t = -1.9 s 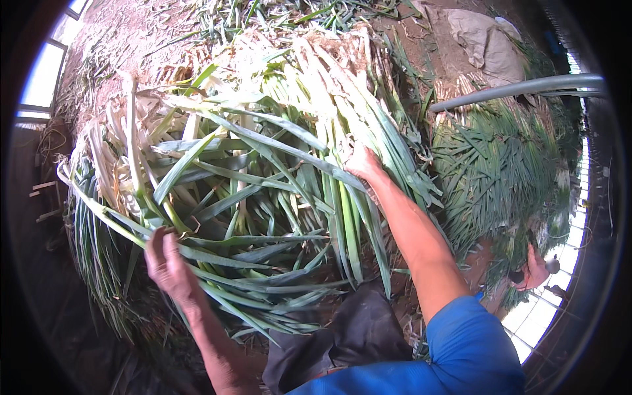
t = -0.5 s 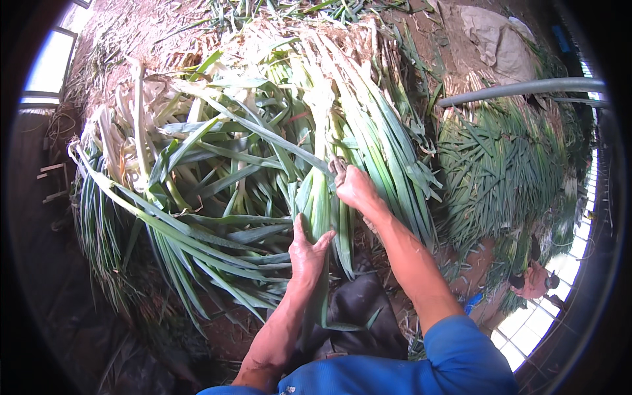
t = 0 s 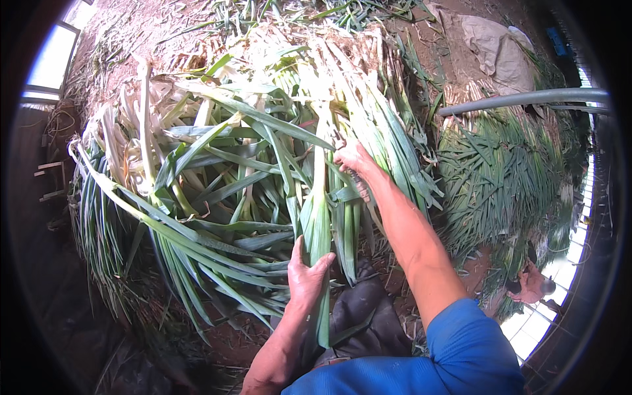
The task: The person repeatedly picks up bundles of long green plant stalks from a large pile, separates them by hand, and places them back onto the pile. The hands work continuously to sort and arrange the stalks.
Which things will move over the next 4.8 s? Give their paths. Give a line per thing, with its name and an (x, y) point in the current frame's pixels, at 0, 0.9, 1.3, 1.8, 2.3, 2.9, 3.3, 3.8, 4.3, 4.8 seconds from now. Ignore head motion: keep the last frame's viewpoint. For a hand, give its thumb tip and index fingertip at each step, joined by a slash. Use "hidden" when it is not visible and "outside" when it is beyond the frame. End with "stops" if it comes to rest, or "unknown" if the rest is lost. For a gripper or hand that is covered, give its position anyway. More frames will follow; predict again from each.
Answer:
metal air gun with hose: (339, 143) (143, 179) (365, 139) (391, 152) (391, 197) (380, 199) (374, 142) (381, 153) (379, 163) (384, 154)
long green onion stalk: (318, 202) (172, 233) (156, 238) (156, 238) (156, 238) (156, 238) (156, 238) (156, 238) hidden hidden
long green onion stalk: hidden hidden hidden hidden (370, 179) (363, 201) (361, 202) (264, 187) (158, 227) (162, 237)
long green onion stalk: hidden hidden hidden hidden hidden hidden hidden (362, 145) (365, 157) (363, 176)
left hand: (335, 256)/(307, 238) (231, 292)/(198, 276) (175, 268)/(153, 261) (373, 167)/(364, 167) (376, 191)/(363, 189) (371, 217)/(347, 214) (373, 225)/(353, 218) (251, 241)/(274, 217) (185, 226)/(162, 220) (385, 195)/(384, 193)
right hand: (334, 156)/(334, 158) (167, 207)/(166, 191) (353, 144)/(361, 144) (389, 158)/(393, 154) (391, 211)/(393, 202) (385, 210)/(388, 206) (372, 147)/(375, 153) (380, 159)/(386, 152) (385, 161)/(390, 159) (381, 174)/(384, 163)

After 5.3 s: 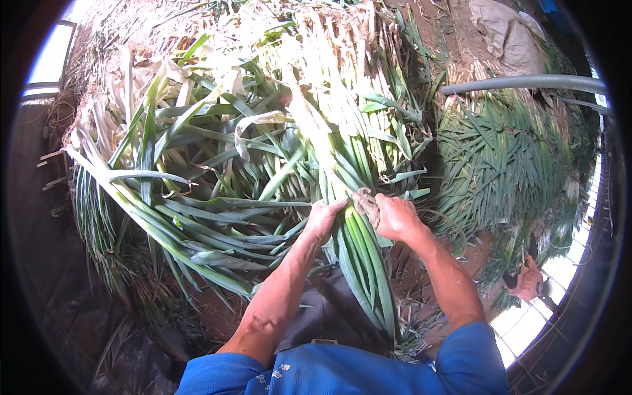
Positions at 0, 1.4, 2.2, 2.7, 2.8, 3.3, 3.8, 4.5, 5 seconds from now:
metal air gun with hose: (364, 202) (363, 188) (357, 145) (354, 191) (351, 194) (337, 156) (336, 124) (341, 118) (303, 133)
long green onion stalk: (338, 188) (315, 180) (127, 179) stops
long green onion stalk: hidden hidden hidden (331, 172) (329, 178) (318, 180) (302, 182) (106, 219) (89, 234)
left hand: (346, 199)/(347, 199) (334, 209)/(334, 202) (203, 174)/(202, 165) (336, 178)/(336, 176) (336, 185)/(336, 183) (325, 197)/(325, 196) (301, 202)/(303, 196) (111, 254)/(111, 242) (98, 252)/(101, 246)
right hand: (375, 210)/(383, 206) (371, 197)/(378, 192) (352, 148)/(362, 143) (351, 205)/(360, 200) (355, 204)/(364, 201) (339, 163)/(344, 164) (334, 125)/(340, 127) (335, 126)/(340, 119) (305, 135)/(303, 136)

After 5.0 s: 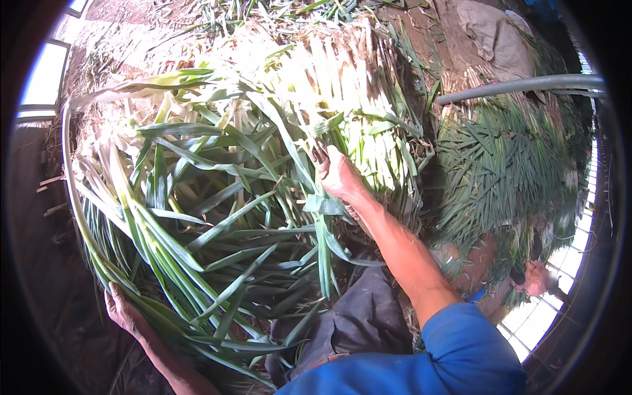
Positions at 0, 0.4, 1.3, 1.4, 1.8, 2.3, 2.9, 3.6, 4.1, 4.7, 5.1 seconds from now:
metal air gun with hose: (320, 158) (334, 194) (369, 236) (364, 236) (331, 189) (312, 160) (351, 223) (379, 258) (369, 247) (326, 175) (341, 179)
long green onion stalk: (102, 265) (129, 249) stops
long green onion stalk: (308, 178) (320, 198) (331, 203) (329, 202) (323, 209) (327, 220) (326, 217) (336, 224) (339, 228) (331, 228) (329, 232)
left hand: (113, 282)/(116, 276) (304, 199)/(305, 192) (345, 212)/(334, 214) (346, 214)/(336, 216) (336, 221)/(331, 223) (338, 234)/(332, 235) (343, 232)/(335, 229) (359, 242)/(353, 237) (360, 242)/(353, 236) (344, 248)/(343, 238) (335, 250)/(337, 239)
right hand: (323, 160)/(320, 161) (332, 208)/(331, 196) (373, 246)/(378, 243) (371, 241)/(377, 239) (335, 198)/(343, 193) (317, 163)/(326, 162) (355, 228)/(360, 221) (385, 262)/(390, 256) (372, 253)/(376, 247) (323, 185)/(336, 182) (340, 184)/(347, 181)

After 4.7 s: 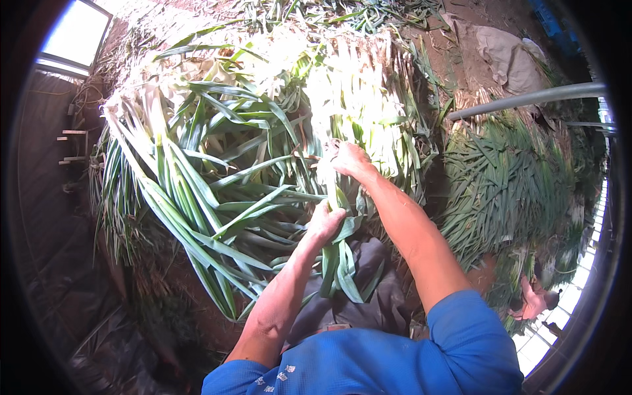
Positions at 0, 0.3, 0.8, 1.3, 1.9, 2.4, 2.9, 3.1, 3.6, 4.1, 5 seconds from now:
metal air gun with hose: (332, 148) (345, 155) (400, 150) (344, 146) (361, 160) (350, 219) (344, 181) (344, 164) (348, 141) (346, 130) (374, 143)
long green onion stalk: (332, 193) (330, 188) (131, 141) (167, 172) hidden hidden hidden hidden hidden hidden hidden
long green onion stalk: hidden hidden hidden hidden (328, 135) (324, 183) (325, 191) (325, 191) (257, 165) (155, 173) hidden
left hand: (342, 212)/(342, 205) (334, 205)/(336, 198) (129, 156)/(135, 151) (318, 145)/(319, 140) (339, 142)/(336, 146) (316, 204)/(326, 211) (322, 212)/(325, 218) (318, 214)/(323, 217) (260, 216)/(261, 209) (146, 198)/(139, 190) (353, 129)/(339, 126)
right hand: (329, 155)/(340, 157) (344, 158)/(349, 159) (388, 153)/(388, 154) (344, 155)/(351, 150) (357, 167)/(358, 163) (355, 225)/(359, 224) (345, 186)/(350, 188) (345, 167)/(350, 171) (346, 147)/(351, 147) (349, 133)/(354, 126) (374, 145)/(374, 141)

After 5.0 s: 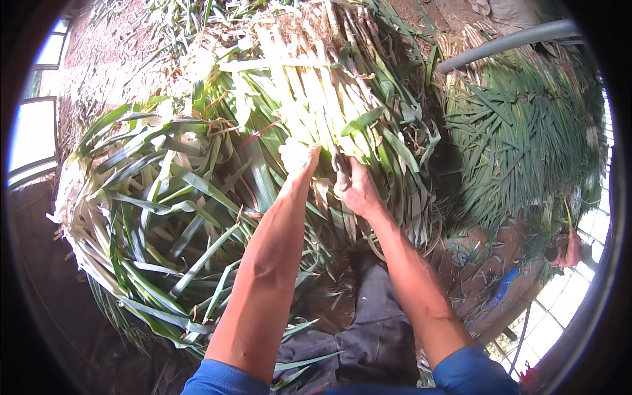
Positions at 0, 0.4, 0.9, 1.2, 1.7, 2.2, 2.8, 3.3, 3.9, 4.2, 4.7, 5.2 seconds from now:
metal air gun with hose: (340, 166) (362, 219) (321, 249) (319, 274) (283, 227) (263, 164) (347, 188) (367, 166) (338, 210) (342, 277) (313, 269) (284, 190)
long green onion stalk: (298, 143) (251, 156) (262, 206) (275, 229) (273, 228) (282, 233) (139, 262) (122, 291) stops
long green onion stalk: hidden hidden hidden hidden hidden hidden hidden hidden (310, 208) (281, 230) (291, 236) (298, 244)
left hand: (311, 143)/(293, 143) (260, 171)/(263, 164) (244, 225)/(259, 226) (251, 245)/(277, 237) (260, 255)/(284, 257) (262, 263)/(287, 258) (151, 305)/(151, 292) (265, 220)/(260, 207) (320, 236)/(317, 219) (290, 262)/(286, 248) (301, 266)/(299, 255) (303, 273)/(303, 268)
right hand: (339, 170)/(339, 162) (360, 223)/(355, 209) (336, 256)/(334, 245) (326, 279)/(330, 270) (287, 236)/(297, 229) (264, 173)/(271, 169) (346, 193)/(355, 188) (360, 169)/(368, 165) (337, 225)/(331, 212) (343, 281)/(340, 277) (317, 277)/(327, 266) (276, 208)/(291, 200)

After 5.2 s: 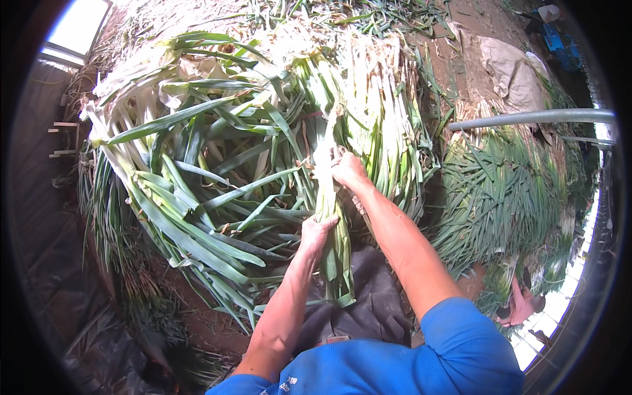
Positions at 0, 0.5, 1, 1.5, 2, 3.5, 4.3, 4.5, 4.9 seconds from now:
metal air gun with hose: (336, 156) (371, 161) (371, 141) (359, 178) (354, 225) (346, 237) (398, 159) (398, 157) (371, 188)
long green onion stalk: (326, 202) (305, 191) (149, 185) (137, 181) (137, 181) (137, 181) hidden hidden hidden
long green onion stalk: hidden hidden hidden (378, 148) (347, 188) (323, 207) (211, 163) (231, 151) (231, 151)
left hand: (334, 217)/(333, 215) (312, 211)/(309, 203) (184, 173)/(177, 166) (349, 175)/(348, 172) (328, 199)/(330, 201) (319, 208)/(322, 210) (165, 182)/(159, 173) (306, 184)/(304, 177) (359, 176)/(363, 178)
right hand: (326, 165)/(335, 166) (367, 163)/(367, 163) (360, 147)/(374, 141) (368, 168)/(361, 163) (359, 232)/(362, 226) (354, 243)/(356, 242) (386, 165)/(403, 155) (381, 159)/(395, 155) (377, 182)/(372, 183)

